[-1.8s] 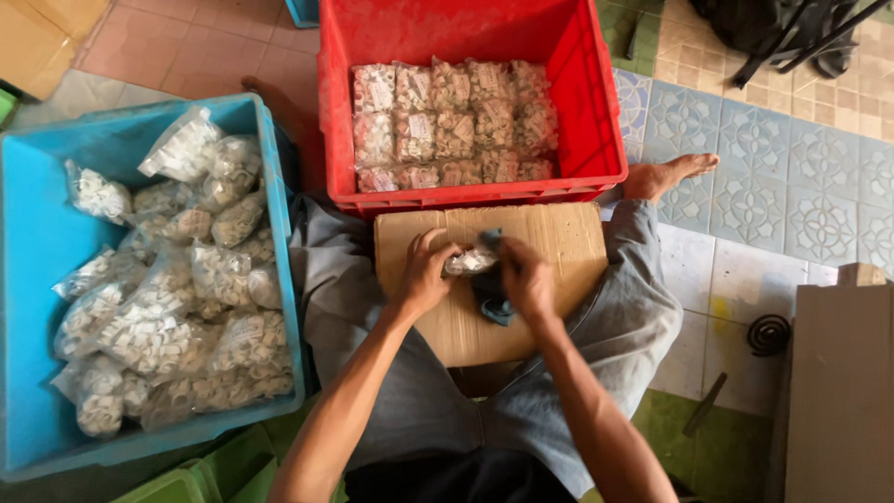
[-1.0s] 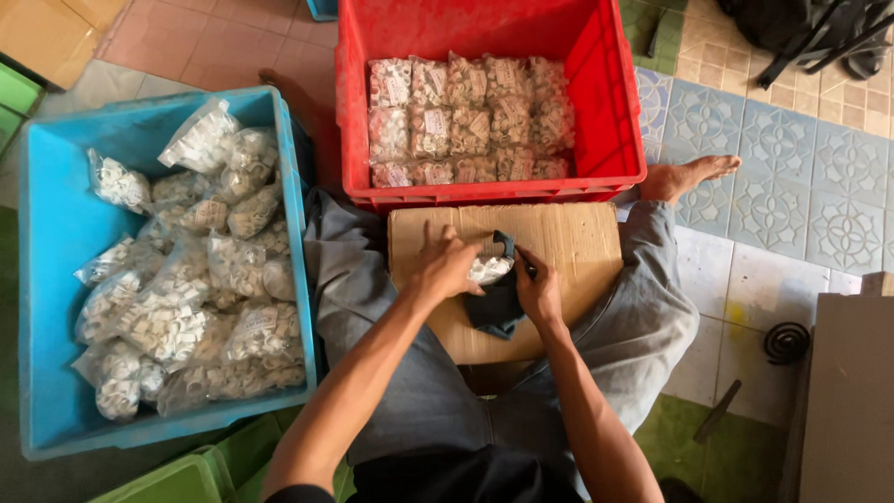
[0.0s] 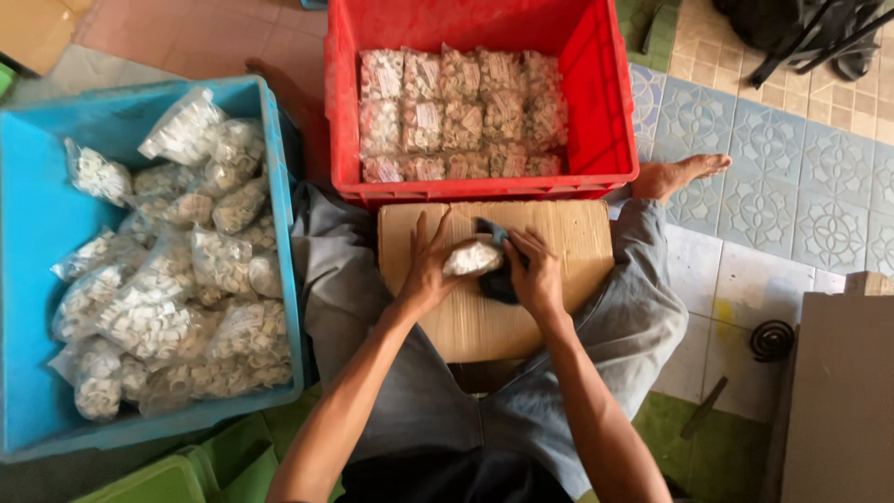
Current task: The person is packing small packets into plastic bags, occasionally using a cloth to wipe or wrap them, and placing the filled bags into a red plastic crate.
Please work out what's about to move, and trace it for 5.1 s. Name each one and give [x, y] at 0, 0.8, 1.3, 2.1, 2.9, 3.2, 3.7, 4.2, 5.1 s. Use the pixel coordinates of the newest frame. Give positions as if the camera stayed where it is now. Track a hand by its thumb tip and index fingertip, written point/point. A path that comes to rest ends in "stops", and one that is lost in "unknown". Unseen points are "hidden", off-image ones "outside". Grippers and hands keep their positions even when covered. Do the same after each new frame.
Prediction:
dark teal cloth: [499, 272] [490, 278] [496, 240] [521, 235] [530, 250] [559, 242] [562, 243] [515, 232] [554, 279]
clear bag of white packets: [472, 258] [470, 257] [461, 261] [478, 252] [503, 239] [505, 247] [510, 241] [474, 250] [471, 267]
left hand: [479, 278]/[476, 242] [477, 269]/[473, 238] [470, 286]/[463, 241] [464, 272]/[461, 253] [503, 269]/[488, 213] [498, 242]/[493, 238] [509, 254]/[513, 228] [491, 262]/[483, 224] [463, 304]/[461, 232]
right hand: [504, 240]/[505, 232] [501, 242]/[500, 239] [467, 247]/[473, 233] [513, 235]/[514, 223] [514, 274]/[537, 228] [551, 248]/[564, 238] [570, 229]/[577, 219] [518, 238]/[524, 219] [472, 317]/[497, 243]

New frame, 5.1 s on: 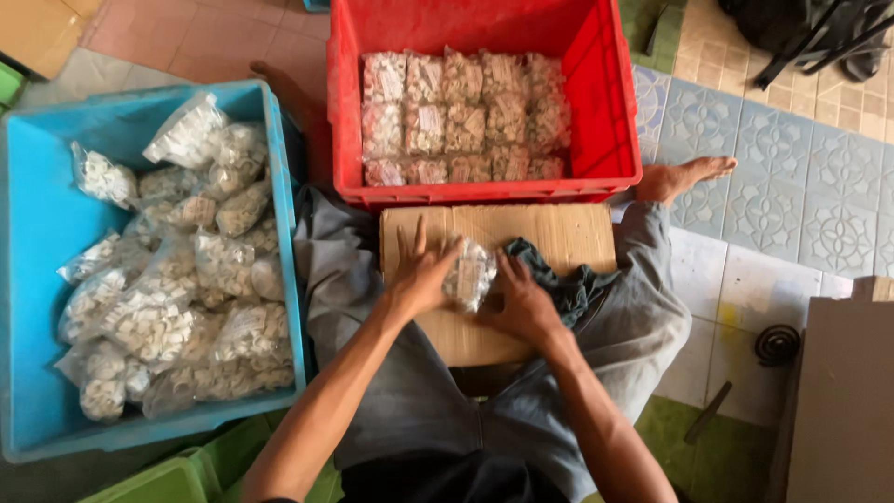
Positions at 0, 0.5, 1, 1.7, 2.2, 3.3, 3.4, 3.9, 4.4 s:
clear bag of white packets: [471, 275] [479, 263] [564, 140] [548, 198] [522, 179] [561, 162] stops
clear bag of white packets: [225, 264] [225, 264] [225, 264] [225, 264] [225, 264] [225, 264] [225, 264] [239, 288] [271, 228]
left hand: [463, 312]/[462, 240] [452, 282]/[474, 239] [543, 160]/[559, 110] [549, 166]/[551, 161] [524, 159]/[519, 149] [255, 296]/[227, 232] [251, 304]/[216, 246] [251, 311]/[209, 267] [313, 273]/[283, 210]
right hand: [472, 325]/[498, 252] [485, 302]/[487, 234] [562, 164]/[579, 91] [559, 190]/[551, 164] [504, 186]/[515, 154] [247, 283]/[221, 245] [252, 297]/[216, 253] [251, 279]/[231, 253] [303, 247]/[305, 211]

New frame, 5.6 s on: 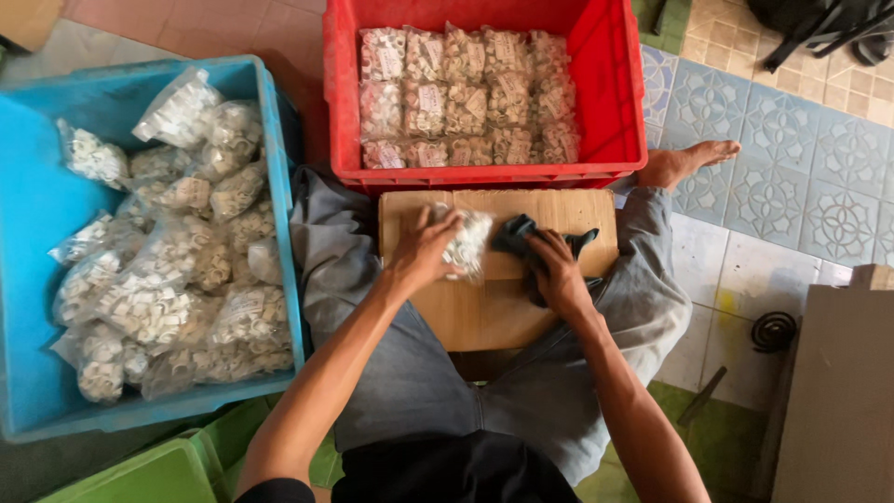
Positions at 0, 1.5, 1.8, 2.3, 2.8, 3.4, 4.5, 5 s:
dark teal cloth: [538, 249] [480, 266] [479, 287] [492, 295] [487, 283] [491, 267] [486, 257] [482, 256]
left hand: [460, 273]/[461, 221] [441, 278]/[452, 216] [440, 280]/[454, 218] [446, 279]/[457, 217] [434, 276]/[454, 216] [447, 283]/[457, 218] [442, 262]/[462, 230] [446, 257]/[461, 229]
right hand: [533, 263]/[525, 235] [470, 245]/[473, 220] [443, 295]/[451, 266] [433, 309]/[466, 262] [444, 289]/[458, 256] [486, 240]/[498, 219] [475, 224]/[484, 204] [472, 223]/[481, 201]

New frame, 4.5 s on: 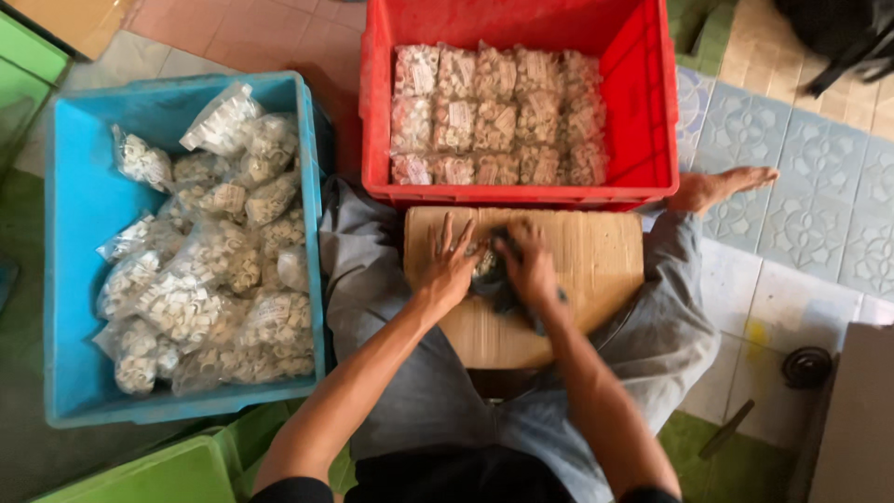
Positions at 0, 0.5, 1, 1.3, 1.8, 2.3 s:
dark teal cloth: [508, 277] [504, 275] [509, 271] [526, 264] [512, 279] [507, 275]
clear bag of white packets: [483, 261] [480, 261] [484, 257] [472, 287] [485, 262] [486, 256]
left hand: [464, 278]/[486, 248] [469, 274]/[485, 248] [474, 269]/[480, 253] [453, 289]/[499, 235] [470, 291]/[481, 235] [467, 283]/[483, 238]
right hand: [499, 243]/[509, 223] [496, 242]/[507, 221] [500, 235]/[514, 215] [535, 220]/[537, 208] [503, 234]/[509, 214] [502, 234]/[515, 215]

